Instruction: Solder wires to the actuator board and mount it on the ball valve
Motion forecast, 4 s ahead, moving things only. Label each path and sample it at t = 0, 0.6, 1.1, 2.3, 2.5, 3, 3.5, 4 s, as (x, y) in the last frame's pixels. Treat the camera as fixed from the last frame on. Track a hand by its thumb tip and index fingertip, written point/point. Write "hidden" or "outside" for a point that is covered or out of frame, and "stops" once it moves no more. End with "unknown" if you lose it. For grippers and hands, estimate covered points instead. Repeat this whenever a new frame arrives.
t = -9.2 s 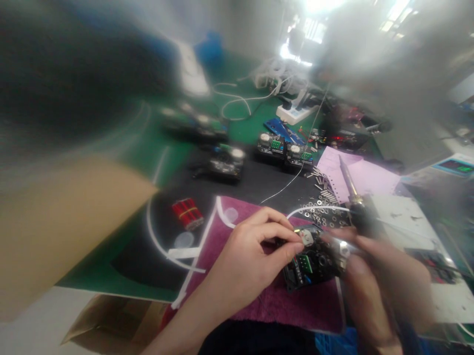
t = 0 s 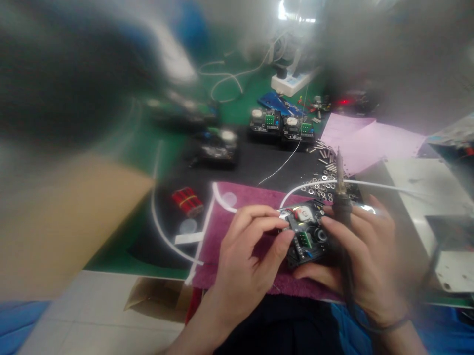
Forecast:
black-handled soldering iron: (342, 212) (338, 209) (341, 197) (392, 249) (413, 249) (399, 272) (445, 313) (420, 295)
actuator board assembly with white cable: (307, 235) (304, 236) (304, 224) (305, 213) stops
short strand of solder wire: (235, 229) (235, 229) (235, 229) (235, 229) (235, 229) (298, 317) (312, 320) (309, 324)
left hand: (284, 234)/(287, 227) (288, 244)/(290, 248) (277, 238)/(281, 243) (276, 313)/(284, 301) (279, 299)/(292, 293) (279, 300)/(293, 305) (282, 300)/(296, 312) (285, 307)/(300, 325)
right hand: (304, 255)/(325, 222) (297, 263)/(323, 217) (295, 255)/(326, 197) (330, 275)/(361, 256) (343, 282)/(379, 273) (374, 331)/(393, 302) outside (390, 334)/(394, 331)

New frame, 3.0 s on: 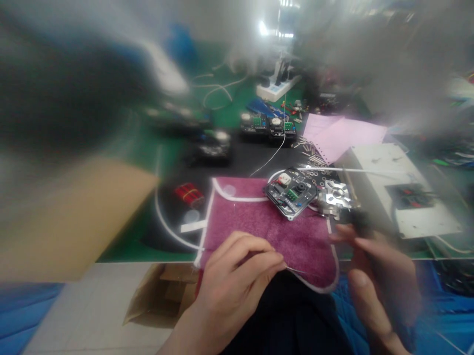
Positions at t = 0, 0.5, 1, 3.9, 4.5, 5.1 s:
black-handled soldering iron: (361, 223) (380, 233) (371, 231) hidden (351, 249) (342, 243)
short strand of solder wire: (289, 268) (296, 258) (295, 264) (257, 222) stops
left hand: (274, 261)/(284, 260) (275, 256)/(285, 258) (278, 261)/(288, 265) (272, 218)/(278, 210) stops
right hand: (347, 270)/(357, 244) (380, 299)/(376, 266) (355, 264)/(356, 260) unknown

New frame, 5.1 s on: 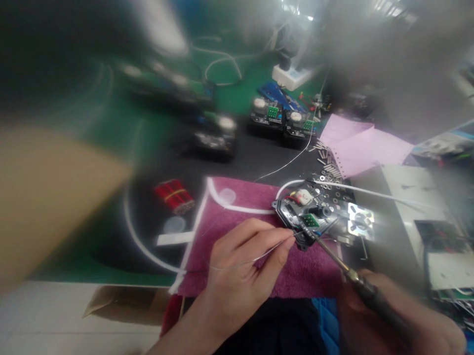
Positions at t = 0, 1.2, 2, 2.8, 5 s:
black-handled soldering iron: (370, 294) (372, 291) (388, 299) (375, 289) (371, 296)
short strand of solder wire: (263, 255) (263, 254) (257, 246) (264, 244) (270, 252)
right hand: (428, 344)/(394, 311) (431, 339)/(400, 311) (443, 317)/(398, 294) (443, 333)/(394, 301) (414, 329)/(378, 300)

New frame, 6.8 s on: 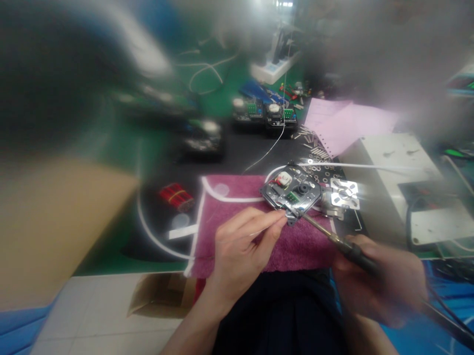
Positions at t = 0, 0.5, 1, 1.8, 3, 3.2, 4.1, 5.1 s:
right hand: (393, 270)/(368, 254) (394, 269)/(366, 255) (405, 277)/(373, 258) unknown

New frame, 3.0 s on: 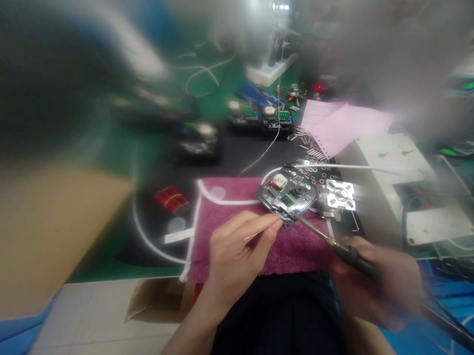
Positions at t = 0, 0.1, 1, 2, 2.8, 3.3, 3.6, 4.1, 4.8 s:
black-handled soldering iron: (352, 257) (353, 257) (358, 254) (355, 251) (356, 251) (356, 250) (357, 250) (357, 250) (361, 249)

